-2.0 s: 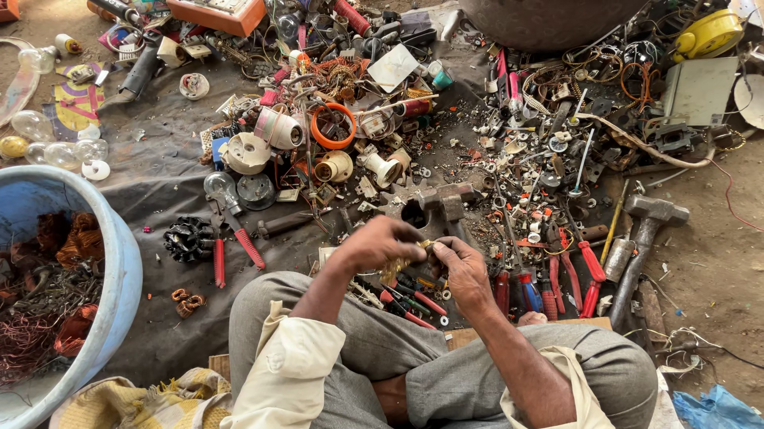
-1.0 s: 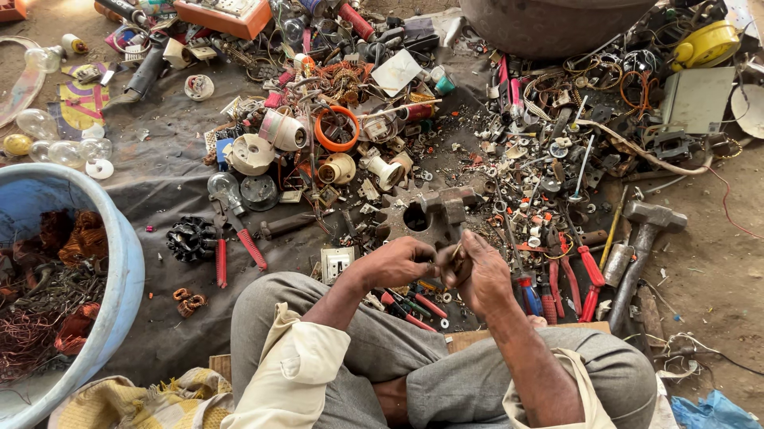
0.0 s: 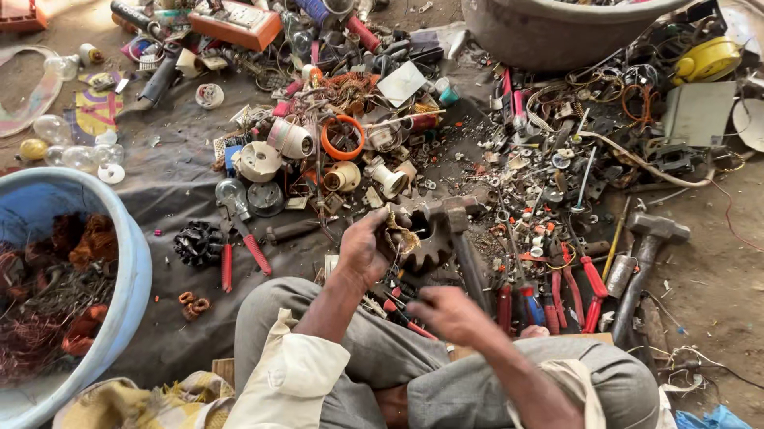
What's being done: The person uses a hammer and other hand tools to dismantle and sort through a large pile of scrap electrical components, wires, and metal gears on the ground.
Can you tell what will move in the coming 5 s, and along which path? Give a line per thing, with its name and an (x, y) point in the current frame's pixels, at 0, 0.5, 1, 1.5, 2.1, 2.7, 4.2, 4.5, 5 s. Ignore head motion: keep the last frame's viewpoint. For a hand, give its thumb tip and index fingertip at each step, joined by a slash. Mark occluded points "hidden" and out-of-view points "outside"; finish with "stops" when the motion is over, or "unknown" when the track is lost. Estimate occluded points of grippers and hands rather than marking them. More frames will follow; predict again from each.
small hammer with dark metal handle: (462, 247) (462, 247) (462, 247) (468, 252) (462, 251) (441, 258) (452, 253) (439, 248) (449, 263)
left hand: (381, 210)/(395, 213) (398, 220)/(406, 216) (401, 226)/(407, 220) (401, 248)/(404, 243) (399, 244)/(390, 240) (401, 244)/(392, 241) (403, 240)/(402, 234) (411, 247)/(415, 244) (393, 227)/(395, 224)
right hand: (410, 306)/(421, 311) (428, 277)/(429, 275) (434, 289)/(427, 281) (466, 267)/(480, 254) (449, 260)/(447, 254) (449, 288)/(463, 261) (449, 276)/(460, 270) (449, 267)/(464, 244) (426, 307)/(427, 304)

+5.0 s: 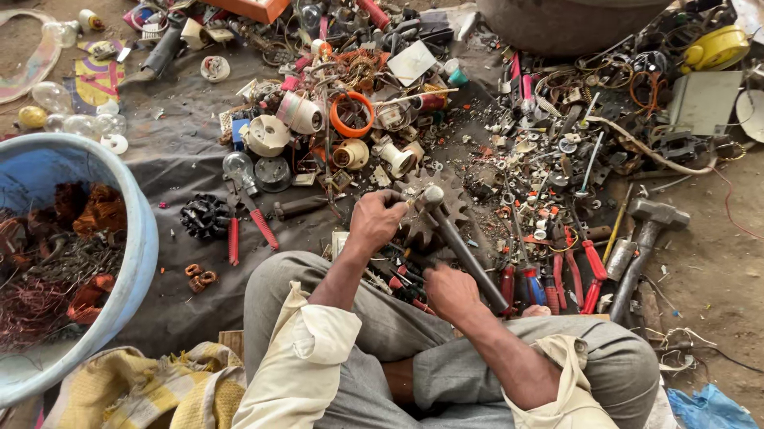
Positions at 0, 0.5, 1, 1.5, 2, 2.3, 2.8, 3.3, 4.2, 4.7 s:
small brass-colored segmented strip: (407, 204) hidden hidden hidden (391, 203) (389, 205) (387, 209) (388, 191) (390, 206) (366, 175)
pliers with red and black handles: (405, 281) (405, 281) (405, 281) (405, 281) (403, 274) (427, 245) (419, 244) (421, 240) (473, 215) (411, 271)
left hand: (402, 204)/(404, 202) (402, 203)/(402, 201) (390, 197)/(394, 195) (390, 192)/(392, 184) (395, 187)/(399, 184) (380, 179)/(383, 176) (384, 195)/(387, 202) (384, 197)/(384, 200) (388, 194)/(394, 187) (319, 162)/(360, 164)
right hand: (431, 285)/(432, 283) (429, 288)/(436, 283) (416, 280)/(429, 275) (426, 302)/(431, 305) (420, 301)/(430, 303) (435, 283)/(425, 273) (419, 279)/(418, 278) (419, 275)/(420, 274) (466, 239)/(459, 227) (424, 295)/(428, 296)

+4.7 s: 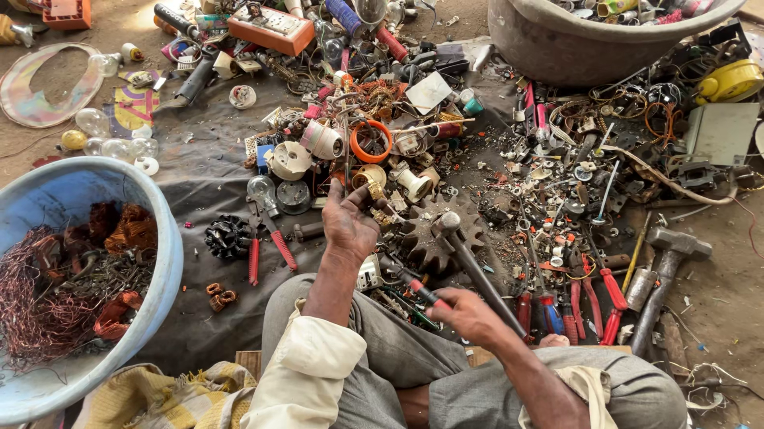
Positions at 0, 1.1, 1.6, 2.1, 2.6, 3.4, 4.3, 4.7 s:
small brass-colored segmented strip: (376, 194) (460, 252) (476, 249) (463, 260) (449, 250) (440, 251) (433, 258) (435, 256)
pliers with red and black handles: (418, 290) (410, 311) stops
left hand: (331, 180)/(371, 183) (449, 254)/(450, 253) (331, 183)/(336, 192) (446, 267)/(461, 247) (430, 253)/(445, 244) (422, 247)/(436, 239) (423, 242)/(438, 237) (425, 255)/(444, 234)
right hand: (430, 314)/(434, 316) (474, 252)/(463, 251) (509, 240)/(491, 235) (479, 246)/(474, 247) (458, 271)/(459, 236) (457, 271)/(466, 230) (455, 271)/(468, 231) (447, 276)/(459, 231)

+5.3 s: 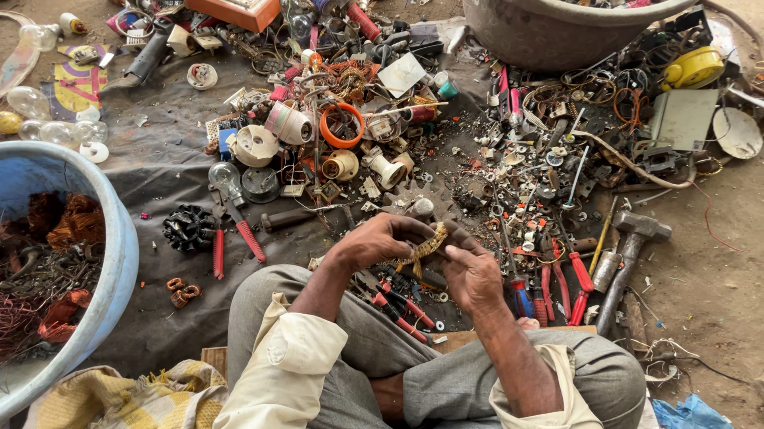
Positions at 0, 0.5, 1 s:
small brass-colored segmented strip: (426, 247) (430, 231) (416, 272)
left hand: (409, 256)/(433, 236) (395, 231)/(398, 209) (411, 271)/(426, 242)
right hand: (451, 247)/(447, 223) (464, 250)/(473, 212) (423, 288)/(418, 260)

